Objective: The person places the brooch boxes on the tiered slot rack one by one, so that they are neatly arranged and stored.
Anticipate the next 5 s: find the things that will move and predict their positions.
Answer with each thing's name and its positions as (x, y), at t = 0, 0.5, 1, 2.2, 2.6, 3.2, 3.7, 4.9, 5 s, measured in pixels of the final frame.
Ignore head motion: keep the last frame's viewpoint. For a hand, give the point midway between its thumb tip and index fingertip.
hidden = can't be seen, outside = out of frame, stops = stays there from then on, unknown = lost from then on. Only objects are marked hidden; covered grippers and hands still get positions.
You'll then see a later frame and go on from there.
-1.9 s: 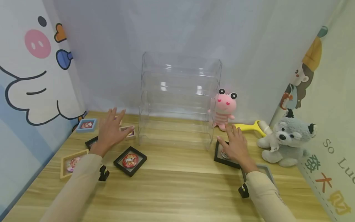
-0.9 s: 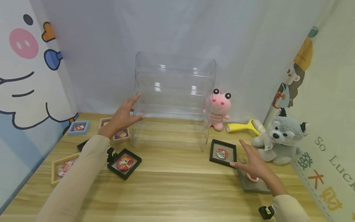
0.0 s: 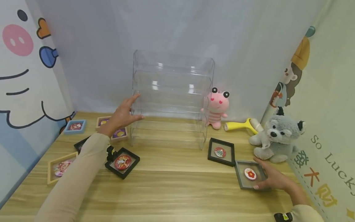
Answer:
gray box with red flower brooch: (252, 175) (253, 175) (252, 175) (253, 176) (252, 176) (251, 166) (239, 142) (195, 84) (192, 80)
right hand: (247, 168) (248, 169) (248, 169) (253, 170) (253, 171) (252, 159) (242, 136) (202, 80) (198, 76)

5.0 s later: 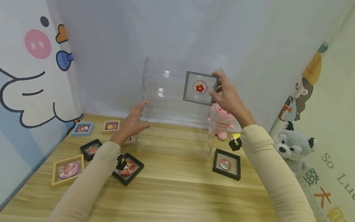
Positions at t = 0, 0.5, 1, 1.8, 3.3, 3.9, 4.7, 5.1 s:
gray box with red flower brooch: (200, 89) (187, 81) (177, 82) (166, 85) stops
right hand: (207, 85) (193, 77) (182, 77) (173, 80) (213, 110) (225, 140) (224, 157) (223, 157)

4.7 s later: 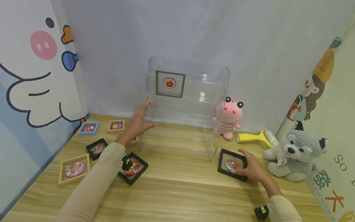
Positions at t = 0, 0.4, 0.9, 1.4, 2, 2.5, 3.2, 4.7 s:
black box with Christmas tree brooch: (232, 165) (232, 165) (232, 165) (232, 165) (232, 159) (233, 159) (231, 156) (240, 134)
right hand: (229, 157) (228, 158) (228, 158) (228, 159) (230, 156) (232, 157) (234, 155) (245, 130)

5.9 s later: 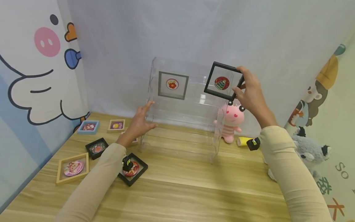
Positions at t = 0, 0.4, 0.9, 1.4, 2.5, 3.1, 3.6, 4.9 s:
black box with Christmas tree brooch: (224, 81) (216, 77) (208, 80) (207, 87) stops
right hand: (230, 80) (220, 74) (211, 76) (211, 82) (214, 84) (218, 83) (217, 94) (211, 122)

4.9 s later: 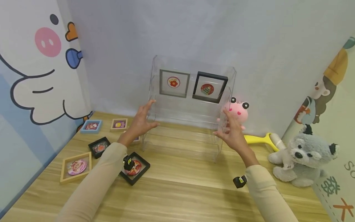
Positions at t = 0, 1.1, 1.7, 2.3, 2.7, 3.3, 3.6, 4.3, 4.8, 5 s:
left hand: (156, 113) (144, 129) (139, 155) (139, 163) (138, 162) (136, 161) (135, 162) (136, 163) (136, 161) (135, 160)

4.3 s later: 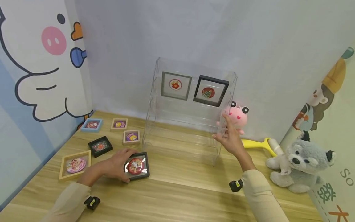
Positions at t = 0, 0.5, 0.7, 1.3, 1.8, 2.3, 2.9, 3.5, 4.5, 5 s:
black box with red-orange cartoon brooch: (136, 166) (136, 165) (136, 164) (138, 165) (155, 152) (176, 126) (190, 107) (198, 106) (204, 112) (204, 113)
left hand: (135, 163) (135, 161) (135, 160) (136, 157) (151, 144) (170, 120) (185, 103) (192, 101) (199, 106) (197, 107)

